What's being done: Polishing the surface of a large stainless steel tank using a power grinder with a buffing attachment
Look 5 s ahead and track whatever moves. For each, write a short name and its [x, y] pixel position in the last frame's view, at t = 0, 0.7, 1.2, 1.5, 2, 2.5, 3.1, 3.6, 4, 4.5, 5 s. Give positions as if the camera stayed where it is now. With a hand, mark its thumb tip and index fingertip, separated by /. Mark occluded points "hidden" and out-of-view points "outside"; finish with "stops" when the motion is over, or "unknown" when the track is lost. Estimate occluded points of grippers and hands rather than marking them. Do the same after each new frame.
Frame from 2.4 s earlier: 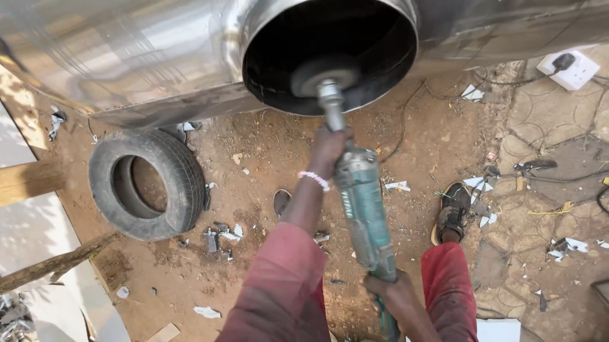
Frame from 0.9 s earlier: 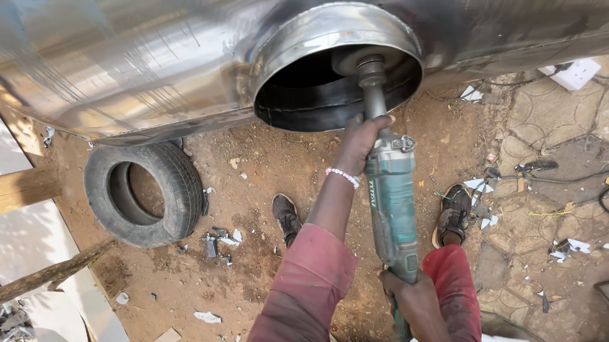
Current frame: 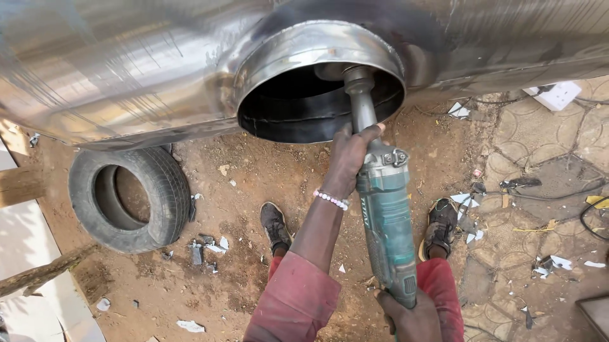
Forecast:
teal power grinder with buffing wheel: [384, 190] [373, 201] [324, 212] [323, 212] [361, 207] [380, 197] [388, 189] [393, 203] [381, 214] [401, 202] [365, 215]
left hand: [384, 128]/[374, 128] [368, 145]/[360, 143] [316, 161]/[305, 154] [316, 161]/[305, 156] [362, 151]/[359, 152] [378, 137]/[365, 135] [386, 131]/[375, 130] [388, 147]/[379, 143] [380, 161]/[370, 155] [399, 145]/[387, 139] [362, 168]/[350, 162]
right hand: [378, 293]/[387, 309] [374, 301]/[382, 309] [336, 316]/[345, 317] [336, 317]/[342, 317] [349, 304]/[355, 309] [372, 297]/[378, 307] [385, 299]/[394, 299] [392, 317]/[413, 307] [379, 320]/[390, 332] [394, 314]/[423, 281] [375, 325]/[384, 329]

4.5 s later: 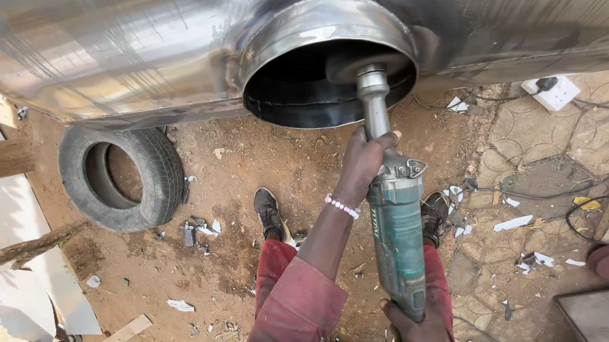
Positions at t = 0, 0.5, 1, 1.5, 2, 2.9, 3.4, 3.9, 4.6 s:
teal power grinder with buffing wheel: [395, 195] [359, 206] [360, 215] [424, 214] [431, 208] [366, 223] [407, 221] [420, 212] [411, 203]
left hand: [397, 138]/[385, 132] [359, 159]/[347, 153] [357, 168]/[347, 161] [418, 156]/[403, 154] [424, 150]/[412, 152] [364, 173]/[353, 167] [405, 167]/[392, 160] [410, 149]/[399, 148] [402, 140]/[391, 136]
right hand: [382, 303]/[411, 272] [362, 313]/[371, 317] [360, 322]/[371, 330] unknown

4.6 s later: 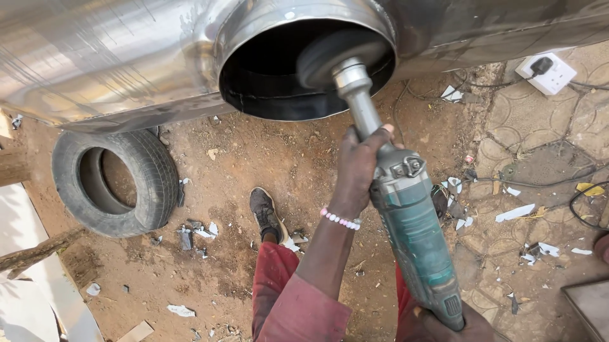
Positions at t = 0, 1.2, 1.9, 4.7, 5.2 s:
teal power grinder with buffing wheel: [402, 193] [322, 209] [320, 204] [298, 220] [298, 226]
left hand: [390, 127]/[378, 124] [311, 163]/[301, 158] [310, 161]/[302, 157] [301, 175]/[290, 162] [301, 181]/[290, 167]
right hand: [418, 308]/[427, 315] [348, 322]/[359, 323] [338, 320]/[346, 321] unknown

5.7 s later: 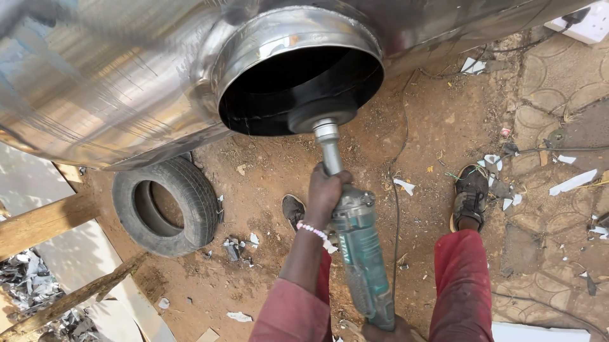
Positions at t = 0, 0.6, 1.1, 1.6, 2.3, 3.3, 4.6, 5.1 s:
teal power grinder with buffing wheel: [356, 222] [386, 208] [356, 206] [380, 192] [364, 194] [385, 204] hidden hidden
left hand: [352, 179]/[338, 167] [379, 163]/[363, 152] [347, 164]/[333, 157] [369, 141]/[360, 136] [352, 141]/[341, 136] [370, 156]/[361, 150] outside unknown
right hand: [367, 327]/[374, 325] [408, 316]/[416, 319] [393, 315]/[402, 315] [403, 293]/[412, 300] [384, 286]/[390, 289] [416, 302]/[425, 306] unknown

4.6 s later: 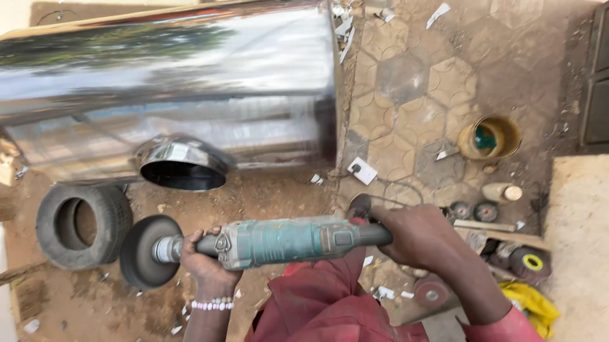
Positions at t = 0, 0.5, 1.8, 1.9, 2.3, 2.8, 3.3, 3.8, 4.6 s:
teal power grinder with buffing wheel: [262, 243] [353, 179] outside outside [300, 12] [222, 11] [117, 23] [37, 55] [102, 35]
left hand: [197, 244]/[203, 247] [288, 184]/[292, 185] [311, 44]/[318, 44] [305, 44]/[309, 45] [288, 59]/[294, 68] [224, 61]/[230, 66] [120, 78]/[130, 81] [31, 101]/[51, 107] [116, 80]/[124, 83]
right hand: [380, 255]/[383, 240] [478, 152]/[468, 138] outside outside outside outside outside outside outside

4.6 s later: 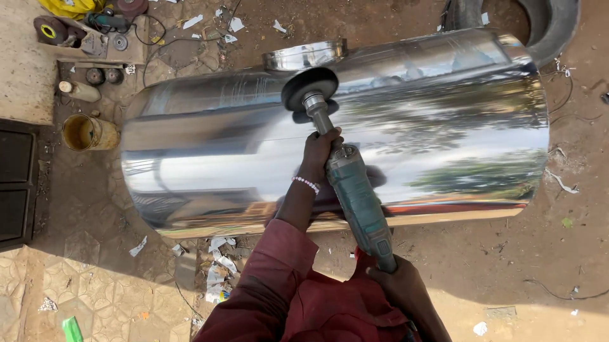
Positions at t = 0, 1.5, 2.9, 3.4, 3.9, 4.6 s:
teal power grinder with buffing wheel: [349, 179] [517, 168] [230, 182] [408, 169] [457, 168] [170, 158]
left hand: [339, 130]/[337, 132] [519, 111]/[509, 121] [204, 147]/[204, 158] [394, 118]/[385, 125] [456, 119]/[450, 128] [159, 124]/[159, 132]
right hand: [369, 270]/[379, 276] [492, 256]/[509, 273] [286, 242]/[296, 239] [423, 265]/[442, 272] [441, 269]/[461, 276] [209, 229]/[215, 227]

